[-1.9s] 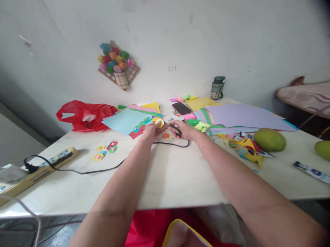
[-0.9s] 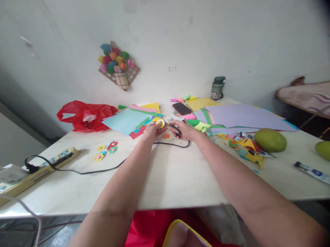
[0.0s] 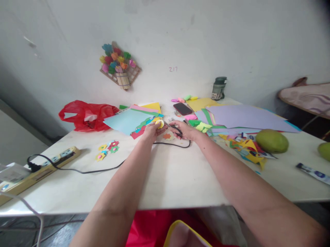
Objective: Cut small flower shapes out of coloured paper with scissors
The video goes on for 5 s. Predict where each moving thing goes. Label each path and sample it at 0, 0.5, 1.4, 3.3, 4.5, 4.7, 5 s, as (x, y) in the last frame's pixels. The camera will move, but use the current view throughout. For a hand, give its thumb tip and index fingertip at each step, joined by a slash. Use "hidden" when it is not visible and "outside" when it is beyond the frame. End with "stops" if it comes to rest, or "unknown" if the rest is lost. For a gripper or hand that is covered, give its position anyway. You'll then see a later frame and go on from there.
black-handled scissors: (174, 130) (175, 129) (175, 129) (192, 122) (161, 136) (164, 138) (166, 138)
small yellow paper cutout: (160, 123) (160, 124) (160, 124) (167, 124) (162, 122) (165, 125) (167, 125)
left hand: (161, 122)/(162, 121) (161, 123)/(162, 122) (162, 123)/(162, 123) (170, 122)/(169, 123) (163, 120)/(164, 121) (165, 122)/(165, 123) (167, 123)/(166, 125)
right hand: (169, 129)/(169, 126) (169, 129)/(169, 128) (169, 130)/(169, 127) (185, 120)/(189, 124) (191, 138)/(192, 138) (192, 137)/(191, 137) (191, 138)/(190, 135)

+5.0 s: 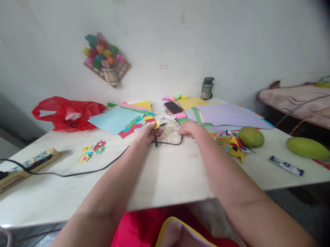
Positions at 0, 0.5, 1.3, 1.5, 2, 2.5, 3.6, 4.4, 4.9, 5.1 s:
bunch of tiny paper clippings: (170, 134) (170, 134) (172, 137) (172, 138) (205, 142) stops
right hand: (181, 136)/(180, 134) (176, 122)/(175, 123) (162, 119)/(164, 129) (160, 124)/(163, 135) unknown

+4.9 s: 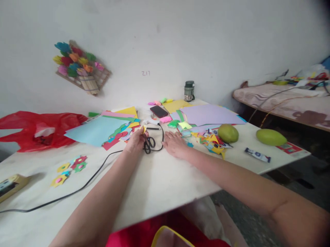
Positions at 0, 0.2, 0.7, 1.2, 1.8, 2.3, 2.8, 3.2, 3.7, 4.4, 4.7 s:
neon yellow clay packet: (185, 126) (185, 126) (185, 126) (185, 126) (185, 126) (182, 118) (182, 118) (182, 118) (182, 118) (180, 116) (180, 116)
right hand: (162, 142)/(164, 135) (162, 142)/(164, 134) (172, 141)/(173, 135) (180, 134)/(184, 132) (181, 132)/(191, 129) (180, 125)/(185, 122) unknown

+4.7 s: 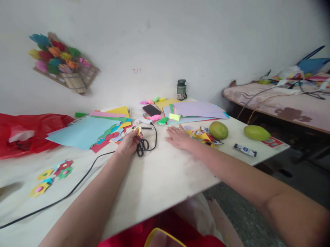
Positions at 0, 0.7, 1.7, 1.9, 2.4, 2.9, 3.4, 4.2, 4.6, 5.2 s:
black-handled scissors: (142, 145) (142, 144) (142, 145) (142, 145) (143, 144) (139, 142) (157, 129) (172, 133) (175, 130) (175, 130)
small yellow paper cutout: (139, 130) (139, 130) (139, 130) (139, 130) (140, 129) (132, 124) (131, 125) (137, 130) (132, 128) (131, 130)
left hand: (138, 129)/(139, 129) (139, 129)/(139, 129) (138, 128)/(138, 129) (138, 128)/(137, 129) (141, 126)/(139, 127) (130, 121)/(130, 124) (130, 122)/(129, 123) (139, 127)/(137, 130) (133, 125)/(132, 127) (132, 126)/(131, 128)
right hand: (166, 137)/(167, 130) (176, 124)/(182, 124) (166, 115)/(169, 117) (156, 120)/(158, 123) (143, 130)/(144, 136) (144, 134)/(139, 138) (153, 123)/(153, 127) (168, 126)/(171, 125) (145, 139)/(143, 138) (150, 139)/(140, 140)

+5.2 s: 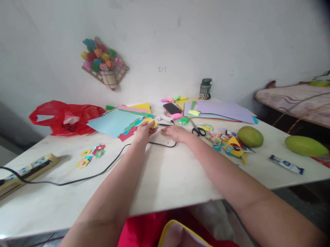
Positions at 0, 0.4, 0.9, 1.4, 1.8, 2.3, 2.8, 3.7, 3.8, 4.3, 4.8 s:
small yellow paper cutout: (154, 124) (158, 126) (161, 128) (161, 128) (160, 129) stops
left hand: (155, 121)/(154, 122) (160, 123)/(157, 125) (163, 126)/(160, 128) (160, 128)/(157, 130) (161, 129)/(157, 130) (163, 130)/(157, 131) (160, 130)/(155, 130) stops
right hand: (170, 135)/(160, 135) (164, 128)/(161, 126) (161, 128)/(165, 129) (165, 125)/(164, 130) (164, 126)/(164, 131) (162, 131)/(164, 132) (159, 130)/(162, 131) (162, 124)/(162, 130) (162, 125)/(162, 131) (162, 127)/(162, 131) (161, 130)/(163, 132)

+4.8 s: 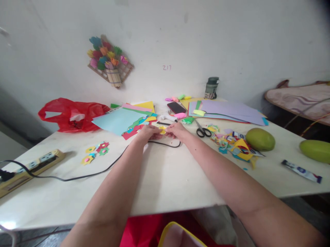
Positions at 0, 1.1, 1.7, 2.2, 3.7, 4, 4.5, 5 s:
left hand: (164, 130)/(160, 131) (164, 136)/(162, 135) (157, 134)/(156, 131) (159, 132)/(156, 128) (163, 134)/(159, 127) stops
right hand: (164, 130)/(166, 131) (168, 132)/(166, 133) (172, 137)/(165, 137) (172, 139)/(165, 138) (167, 138)/(166, 134) (167, 138)/(166, 135) (167, 138)/(165, 134) (169, 136)/(165, 133)

